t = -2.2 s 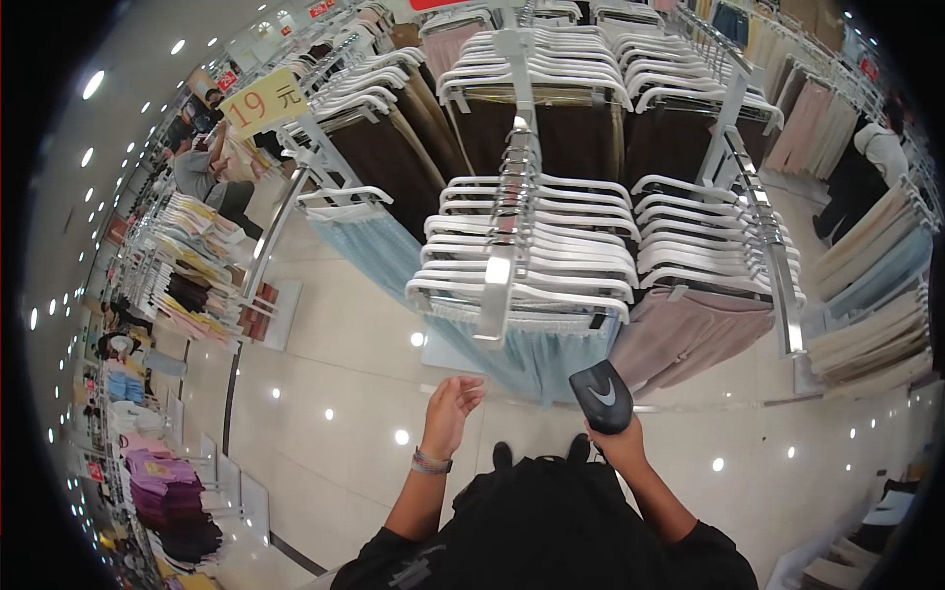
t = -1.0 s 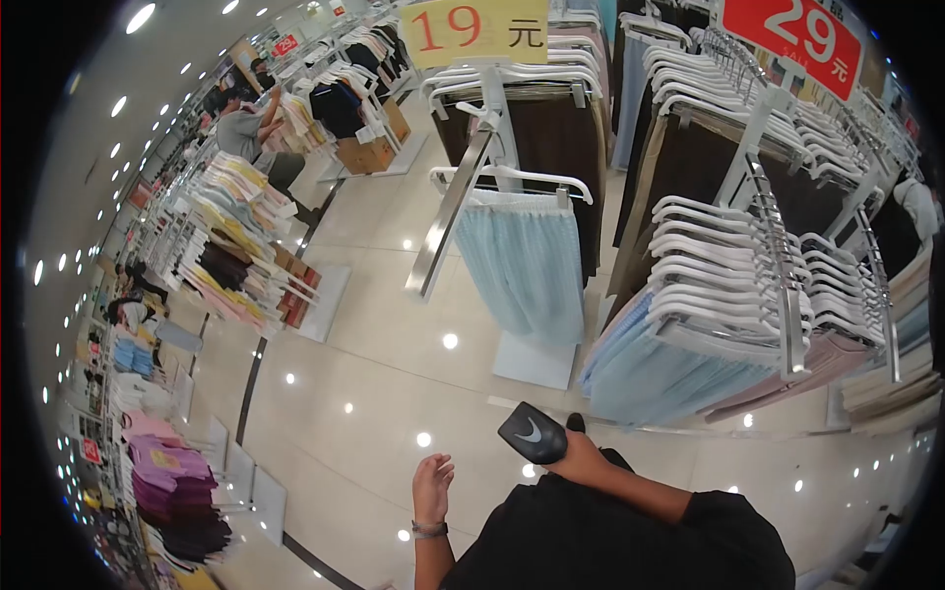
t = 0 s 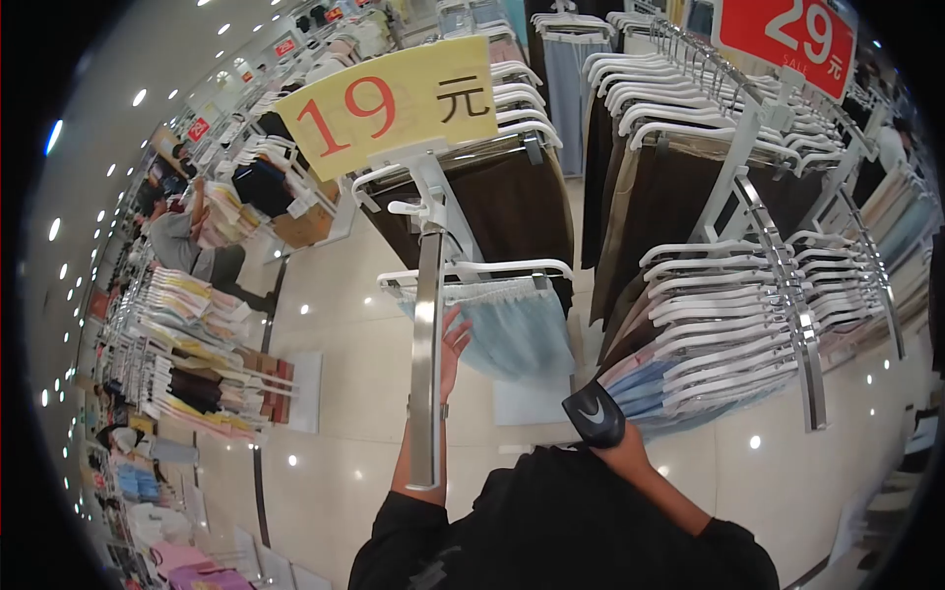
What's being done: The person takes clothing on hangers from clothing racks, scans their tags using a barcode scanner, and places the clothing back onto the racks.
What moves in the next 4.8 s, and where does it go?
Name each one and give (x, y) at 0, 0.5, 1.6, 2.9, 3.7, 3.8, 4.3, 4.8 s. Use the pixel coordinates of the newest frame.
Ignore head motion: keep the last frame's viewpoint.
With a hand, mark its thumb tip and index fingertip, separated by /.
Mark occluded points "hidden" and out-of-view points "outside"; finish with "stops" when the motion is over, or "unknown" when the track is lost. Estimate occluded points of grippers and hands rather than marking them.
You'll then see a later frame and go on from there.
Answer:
black barcode scanner: (594, 414) (563, 444) (605, 515) (695, 558) (635, 572) (609, 588) outside outside
light aqua pants on white hanger: (505, 322) (499, 322) (510, 436) (555, 548) (502, 566) (494, 552) (509, 532) (520, 523)
left hand: (437, 326)/(444, 305) (447, 291)/(456, 268) (497, 444)/(505, 408) outside (410, 568)/(418, 532) (414, 542)/(432, 511) (466, 517)/(498, 502) (488, 507)/(520, 499)
right hand: (586, 445)/(594, 418) (542, 471)/(561, 449) (577, 535)/(595, 524) (658, 579)/(676, 565) outside/(625, 573) outside/(606, 583) outside outside

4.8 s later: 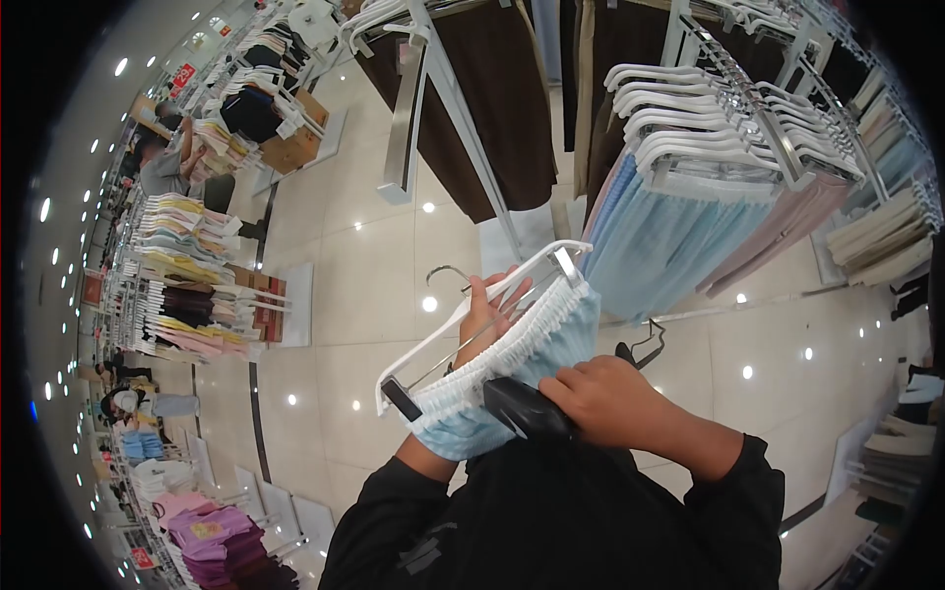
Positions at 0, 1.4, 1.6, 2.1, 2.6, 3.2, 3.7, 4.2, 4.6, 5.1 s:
black barcode scanner: (527, 410) (597, 292) (594, 282) (619, 238) (614, 221) (572, 227) (551, 270) (576, 283) (590, 240) (605, 210)
light aqua pants on white hanger: (509, 354) (484, 248) (493, 216) (501, 171) (476, 199) (472, 212) (451, 247) (491, 196) (493, 149) (484, 148)
left hand: (468, 279)/(503, 279) (443, 175)/(442, 172) (465, 144)/(466, 138) (453, 114)/(451, 103) (424, 174)/(413, 161) (425, 182)/(427, 172) (430, 182)/(442, 186) (467, 132)/(472, 130) (452, 70)/(455, 70) (438, 83)/(447, 88)
right hand: (569, 408)/(561, 392) (567, 310)/(579, 308) (565, 301)/(579, 296) (598, 261)/(609, 256) (602, 248)/(612, 231) (550, 253)/(566, 236) (524, 289)/(539, 281) (548, 300)/(562, 296) (563, 266)/(580, 252) (588, 238)/(604, 218)

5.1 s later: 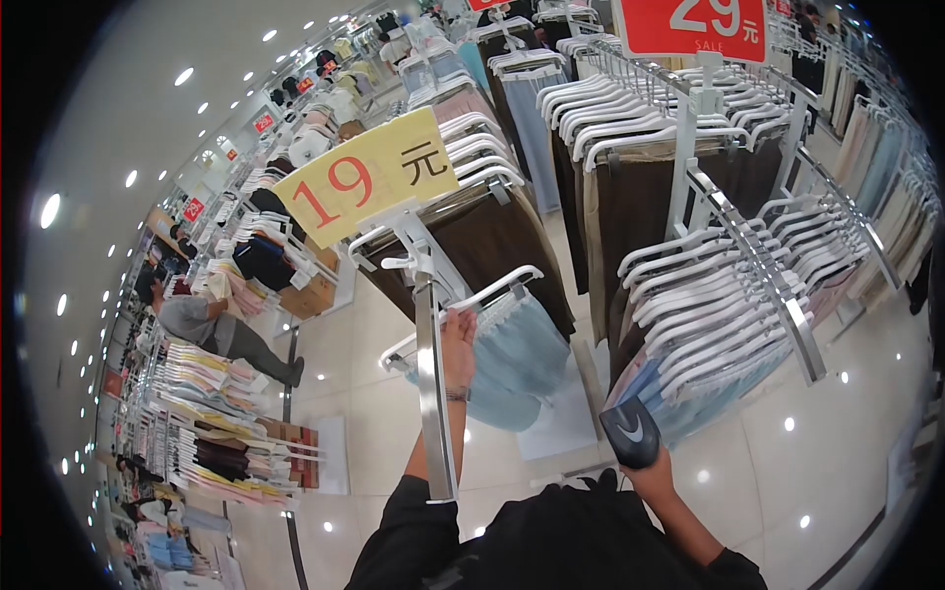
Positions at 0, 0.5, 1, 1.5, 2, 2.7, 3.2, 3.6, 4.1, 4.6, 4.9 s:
black barcode scanner: (631, 432) (602, 482) (590, 527) (693, 560) (755, 559) (803, 520) (827, 445) (844, 405) (821, 399) (775, 488) outside
light aqua pants on white hanger: (723, 389) (723, 389) (723, 389) (723, 389) (715, 416) (724, 396) (732, 384) (751, 407) (770, 476) (645, 559) outside
left hand: (449, 312)/(459, 312) (462, 337)/(472, 340) (495, 430)/(501, 428) (592, 444)/(596, 441) (710, 391)/(716, 374) (740, 356)/(743, 345) (754, 354)/(758, 340) (777, 396)/(778, 385) (748, 504)/(741, 511) (593, 570)/(590, 537) outside/(555, 576)
right hand: (616, 463)/(630, 438) (576, 506)/(593, 489) (563, 543)/(579, 536) (660, 577)/(677, 565) (727, 576)/(741, 566) (779, 531)/(786, 527) (808, 460)/(811, 458) (829, 431)/(833, 420) (813, 427)/(814, 417) (768, 517)/(769, 501) outside

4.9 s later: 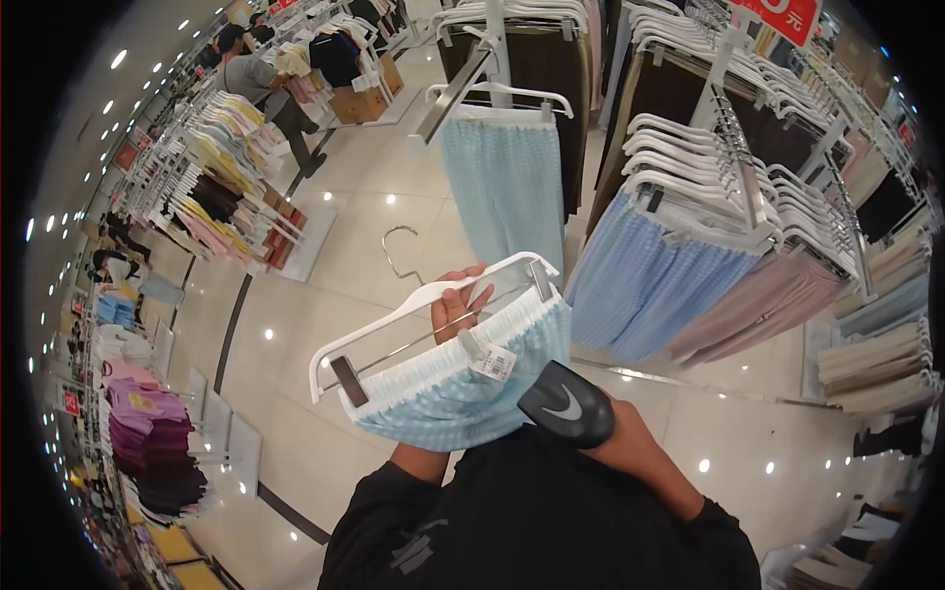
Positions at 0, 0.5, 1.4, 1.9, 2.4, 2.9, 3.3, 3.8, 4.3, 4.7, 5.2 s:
black barcode scanner: (567, 406) (493, 377) (590, 251) (554, 238) (524, 244) (524, 260) (565, 283) (631, 355) (659, 411) (656, 415) (682, 356)
light aqua pants on white hanger: (458, 376) (418, 382) (506, 237) (505, 172) (501, 165) (515, 174) (514, 178) (527, 191) (512, 169) stops
left hand: (443, 290)/(460, 277) (404, 291)/(414, 278) (473, 164)/(470, 151) (467, 98)/(467, 90) (473, 93)/(476, 76) (478, 97)/(483, 85) (482, 97)/(484, 93) (500, 113)/(499, 94) (693, 202)/(712, 192) (691, 198)/(713, 187) (686, 191)/(713, 185)
right hand: (568, 439)/(573, 392) (501, 409)/(504, 369) (585, 273)/(595, 256) (538, 257)/(554, 247) (501, 258)/(520, 253) (498, 274)/(520, 267) (539, 298)/(559, 291) (608, 368)/(620, 367) (635, 416)/(644, 418) (632, 418)/(638, 422) (655, 360)/(663, 364)

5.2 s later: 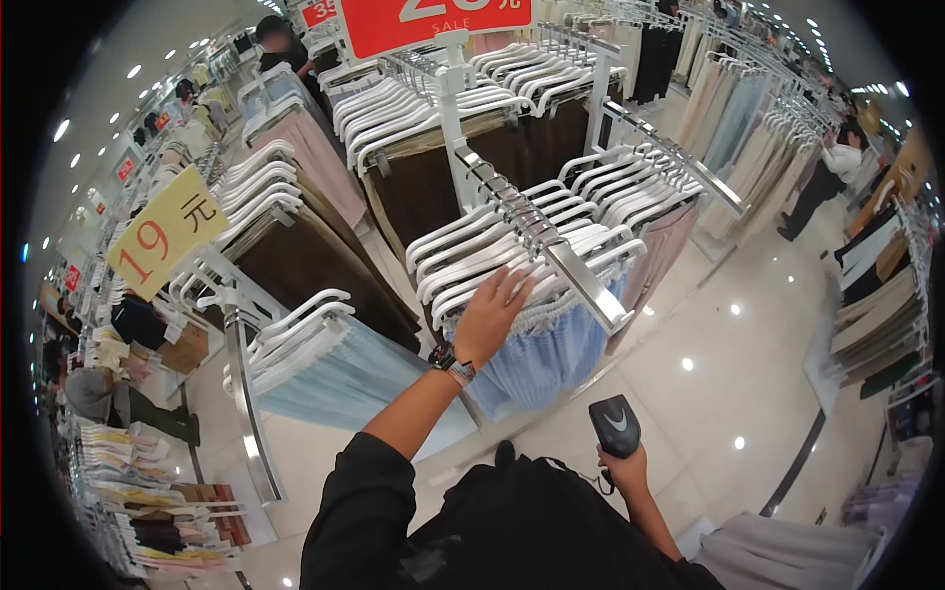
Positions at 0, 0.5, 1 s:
black barcode scanner: (616, 425) (621, 411) (669, 377)
left hand: (510, 306)/(530, 279) (520, 305)/(528, 292) (554, 312)/(554, 308)
right hand: (597, 450)/(606, 444) (603, 431)/(609, 429) (658, 399)/(662, 395)

